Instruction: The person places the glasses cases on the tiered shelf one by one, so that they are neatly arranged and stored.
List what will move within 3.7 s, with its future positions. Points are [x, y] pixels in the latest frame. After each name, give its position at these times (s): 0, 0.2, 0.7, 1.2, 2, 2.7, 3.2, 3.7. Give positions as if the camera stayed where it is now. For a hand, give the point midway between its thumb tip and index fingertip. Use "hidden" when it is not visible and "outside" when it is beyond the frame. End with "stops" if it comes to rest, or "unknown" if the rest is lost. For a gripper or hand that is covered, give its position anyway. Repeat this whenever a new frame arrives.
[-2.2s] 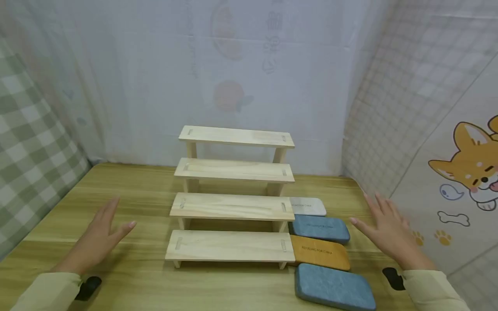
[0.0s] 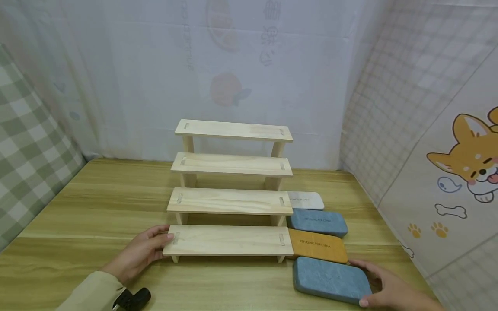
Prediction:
plain blue glasses case: [331, 280] [332, 280] [332, 280] [337, 279] [321, 205] [299, 153] [278, 133] [261, 123]
right hand: [360, 277] [360, 279] [361, 283] [364, 278] [352, 206] [327, 154] [304, 134] [287, 122]

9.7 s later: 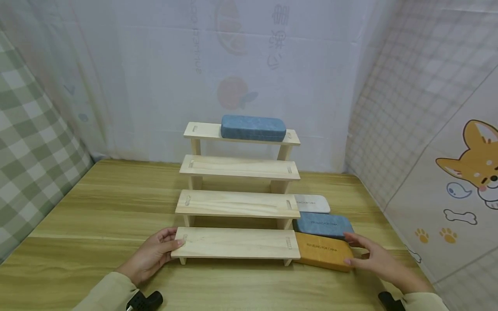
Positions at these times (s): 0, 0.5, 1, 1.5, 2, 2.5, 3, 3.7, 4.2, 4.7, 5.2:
orange glasses case: [323, 252] [323, 252] [323, 251] [325, 251] [335, 250] [344, 236] [349, 210] [329, 178] [300, 165] [274, 164] [261, 163]
right hand: [351, 247] [349, 253] [346, 257] [349, 256] [365, 254] [374, 241] [377, 216] [358, 183] [327, 168] [301, 166] [285, 165]

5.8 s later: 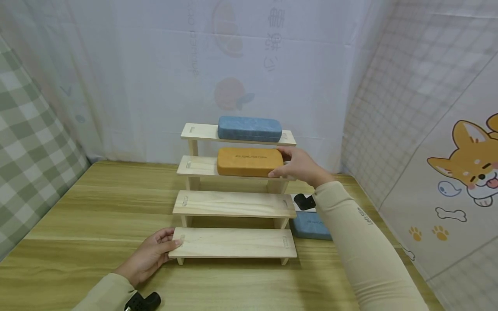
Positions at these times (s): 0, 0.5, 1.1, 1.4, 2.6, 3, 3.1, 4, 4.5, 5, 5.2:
blue glasses case with lettering: [313, 226] [313, 226] [313, 226] [313, 226] [313, 226] [313, 226] [313, 226] [313, 226] [323, 225] stops
right hand: [274, 162] [273, 163] [273, 162] [274, 161] [316, 179] [327, 191] [330, 195] [340, 220] [342, 226] stops

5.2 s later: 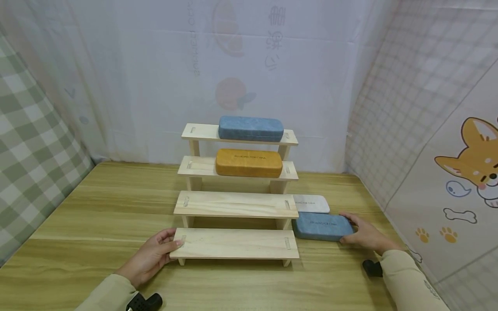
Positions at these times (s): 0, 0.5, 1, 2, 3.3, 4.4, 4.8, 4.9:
blue glasses case with lettering: [324, 227] [324, 227] [331, 223] [335, 208] [290, 200] [256, 199] [250, 200] [249, 200]
right hand: [347, 229] [348, 229] [356, 225] [363, 210] [317, 200] [281, 201] [275, 199] [274, 199]

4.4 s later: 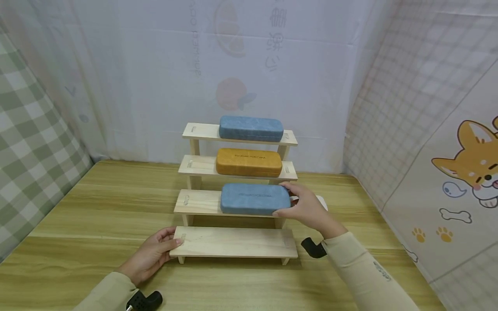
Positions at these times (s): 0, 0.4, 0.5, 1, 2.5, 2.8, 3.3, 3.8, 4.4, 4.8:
right hand: [280, 200] [275, 198] [274, 198] [274, 198] [288, 197] [302, 194] [317, 192] [322, 195] [323, 200] [324, 204]

